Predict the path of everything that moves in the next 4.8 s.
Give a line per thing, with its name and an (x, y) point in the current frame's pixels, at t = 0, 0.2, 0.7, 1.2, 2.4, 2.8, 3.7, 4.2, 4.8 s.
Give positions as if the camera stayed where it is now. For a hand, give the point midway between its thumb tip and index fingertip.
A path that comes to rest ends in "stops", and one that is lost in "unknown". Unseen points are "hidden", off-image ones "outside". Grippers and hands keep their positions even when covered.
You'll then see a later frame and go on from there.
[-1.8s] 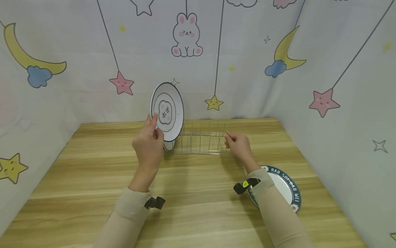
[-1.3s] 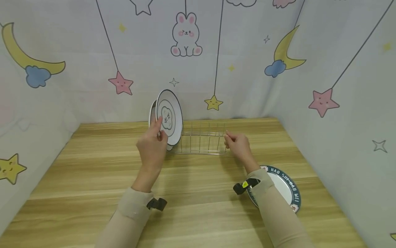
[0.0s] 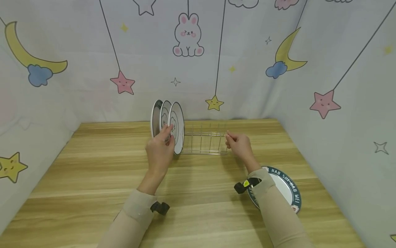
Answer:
left hand: (170, 130) (170, 130) (174, 131) (175, 133) (157, 133) (141, 129) (142, 136) (150, 138) (153, 140)

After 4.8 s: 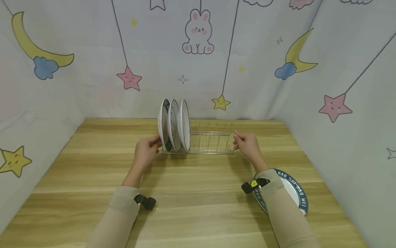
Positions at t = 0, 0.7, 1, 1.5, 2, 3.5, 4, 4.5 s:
small plate with green lettered rim: (281, 192) (281, 192) (281, 192) (281, 192) (281, 192) (282, 186) (277, 179) (273, 175)
right hand: (230, 133) (231, 133) (234, 134) (244, 140) (253, 151) (249, 172) (246, 175) (246, 178)

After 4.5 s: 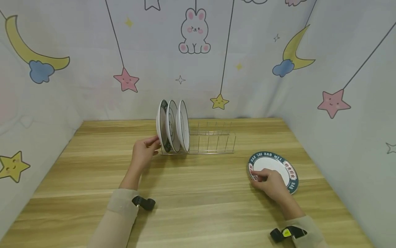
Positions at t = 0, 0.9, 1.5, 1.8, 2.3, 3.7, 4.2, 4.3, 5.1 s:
small plate with green lettered rim: (273, 174) (272, 169) (261, 162) (257, 160) (256, 162) (227, 136) (217, 130) (216, 129) (204, 124)
right hand: (246, 177) (249, 171) (249, 166) (250, 163) (255, 155) (237, 130) (226, 122) (224, 121) (210, 115)

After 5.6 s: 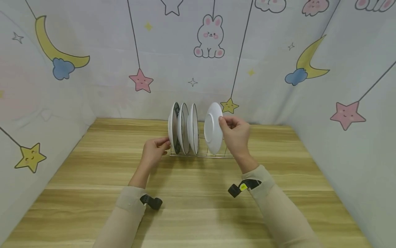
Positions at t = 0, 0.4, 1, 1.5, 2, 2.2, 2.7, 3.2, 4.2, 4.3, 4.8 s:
small plate with green lettered rim: (213, 128) (211, 131) (210, 134) (207, 132) (204, 131) stops
right hand: (217, 120) (214, 122) (211, 125) (208, 127) (199, 131) (195, 133) (200, 132) (206, 131) (224, 132) (225, 133) (235, 133)

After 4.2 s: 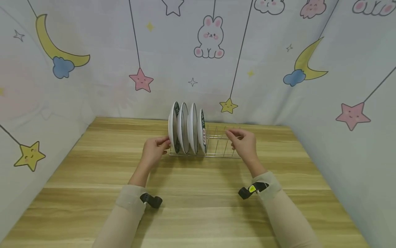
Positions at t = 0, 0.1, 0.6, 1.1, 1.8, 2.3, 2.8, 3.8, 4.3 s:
small plate with green lettered rim: (202, 131) (202, 131) (202, 131) (202, 131) (202, 131) (204, 132) (203, 134) (201, 137) (199, 138)
metal wire dish rack: (208, 145) (208, 145) (208, 145) (208, 145) (210, 145) (215, 146) (217, 151) (218, 157) (217, 159)
left hand: (168, 139) (168, 139) (168, 138) (168, 139) (168, 139) (168, 139) (166, 144) (169, 156) (184, 162)
right hand: (223, 132) (224, 132) (234, 132) (239, 135) (239, 141) (241, 144) (239, 148) (237, 154) (234, 159)

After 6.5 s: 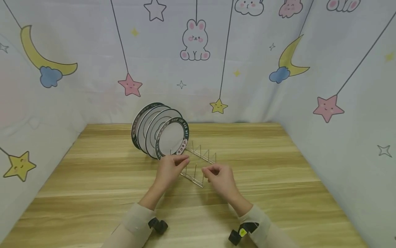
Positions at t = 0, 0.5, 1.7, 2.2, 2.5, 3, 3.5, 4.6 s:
white plate with thin blue rim and cartoon print: (164, 133) (164, 132) (166, 132) (173, 131) (177, 131) (183, 130) (188, 130) (193, 131)
small plate with green lettered rim: (172, 138) (172, 139) (174, 139) (178, 138) (181, 137) (186, 137) (189, 137) (194, 139)
metal wire dish rack: (188, 160) (188, 160) (188, 161) (190, 163) (190, 163) (191, 164) (193, 164) (195, 167)
large plate with green lettered rim: (146, 128) (146, 128) (149, 126) (158, 123) (166, 120) (177, 118) (185, 116) (193, 116)
white plate with thin blue rim and cartoon print: (155, 131) (155, 131) (157, 129) (166, 127) (172, 126) (180, 124) (187, 123) (193, 124)
right hand: (199, 170) (216, 151) (212, 155) (211, 161) (210, 165) (207, 168) (206, 172) (205, 178)

